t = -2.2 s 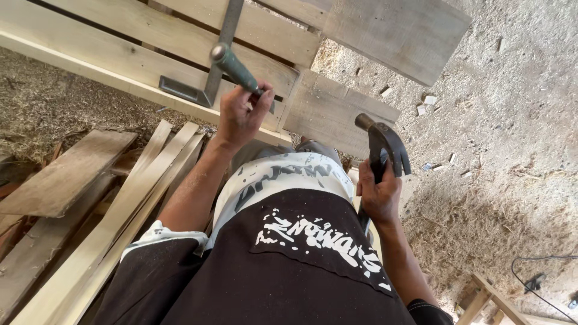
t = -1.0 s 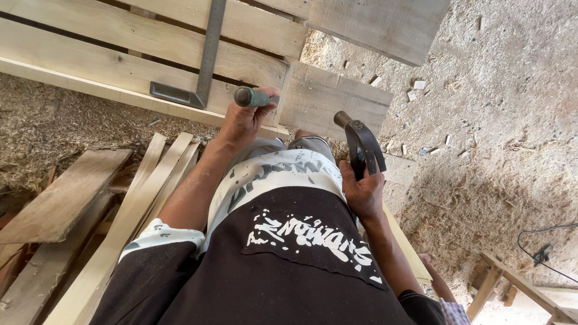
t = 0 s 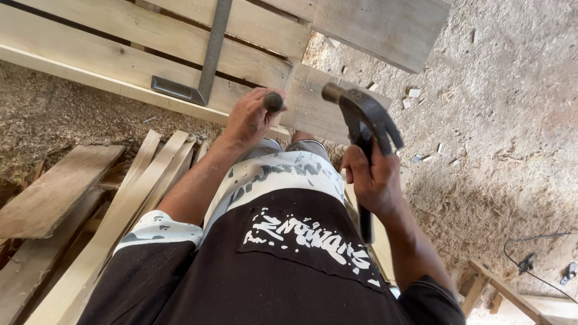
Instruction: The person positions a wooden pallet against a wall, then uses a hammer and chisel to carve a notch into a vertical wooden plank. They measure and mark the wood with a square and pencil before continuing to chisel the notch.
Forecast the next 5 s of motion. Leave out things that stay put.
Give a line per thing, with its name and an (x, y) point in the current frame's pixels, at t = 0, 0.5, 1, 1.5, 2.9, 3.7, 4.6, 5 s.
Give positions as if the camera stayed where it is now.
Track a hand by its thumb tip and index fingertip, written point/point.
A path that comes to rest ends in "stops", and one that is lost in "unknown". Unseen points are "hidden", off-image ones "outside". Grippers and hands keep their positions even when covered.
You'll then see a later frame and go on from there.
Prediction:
black claw hammer: (362, 131) (336, 113) (403, 139) (405, 122) (379, 107) (367, 98) (486, 40) (421, 84)
green-handled chisel: (274, 102) (280, 100) (225, 100) (246, 99) (271, 100) (275, 95) (249, 98) (266, 109)
left hand: (285, 109)/(284, 100) (283, 108)/(284, 97) (260, 98)/(248, 103) (270, 95)/(255, 98) (281, 95)/(280, 99) (286, 96)/(282, 94) (275, 89)/(270, 96) (285, 106)/(277, 105)
right hand: (354, 151)/(350, 144) (334, 149)/(336, 124) (390, 165)/(383, 142) (395, 144)/(389, 130) (384, 143)/(383, 132) (343, 128)/(342, 116) (467, 98)/(456, 93) (421, 113)/(411, 107)

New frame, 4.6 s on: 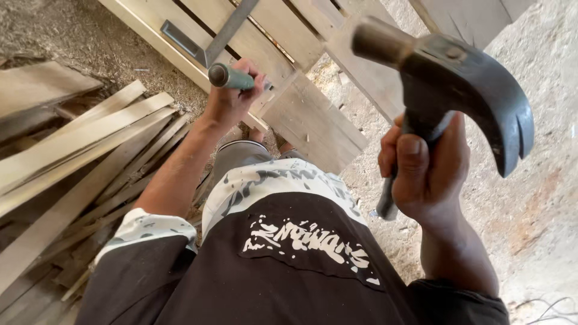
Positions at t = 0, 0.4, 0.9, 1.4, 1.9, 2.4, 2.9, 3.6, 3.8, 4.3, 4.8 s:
black claw hammer: (432, 99) (378, 120) (368, 122) (295, 128) (305, 115) (375, 125) (374, 137) (371, 139) (368, 138) (371, 134) (374, 134)
green-handled chisel: (238, 79) (250, 96) (251, 95) (255, 102) (258, 108) (248, 93) (263, 98) (255, 96) (255, 97) (251, 92) (261, 81)
left hand: (266, 82)/(258, 87) (268, 101)/(262, 98) (268, 98)/(261, 98) (269, 105)/(269, 100) (267, 106)/(269, 101) (268, 93)/(260, 97) (281, 96)/(271, 96) (276, 93)/(265, 97) (276, 93)/(265, 97) (274, 89)/(264, 91) (283, 82)/(272, 83)
right hand: (404, 139)/(400, 135) (369, 142)/(365, 137) (358, 147)/(356, 142) (305, 148)/(311, 136) (308, 141)/(311, 129) (364, 144)/(361, 139) (364, 154)/(359, 148) (361, 159)/(359, 153) (359, 159)/(357, 155) (360, 156)/(358, 149) (363, 154)/(361, 145)

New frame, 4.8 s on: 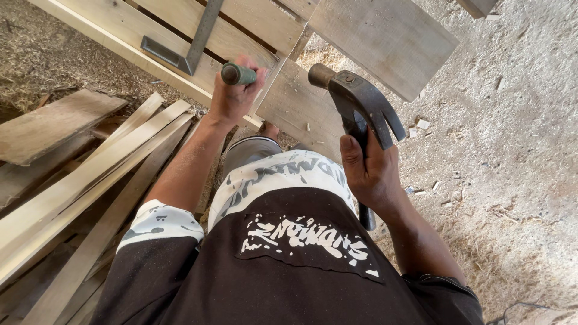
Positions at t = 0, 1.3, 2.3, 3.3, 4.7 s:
black claw hammer: (357, 114) (353, 112) (336, 90) (335, 92) (266, 131)
green-handled chisel: (242, 75) (245, 83) (252, 84) (250, 81) (257, 75)
right hand: (345, 138)/(346, 127) (342, 137)/(344, 123) (326, 121)/(333, 115) (325, 123)/(331, 113) (271, 135)/(280, 113)

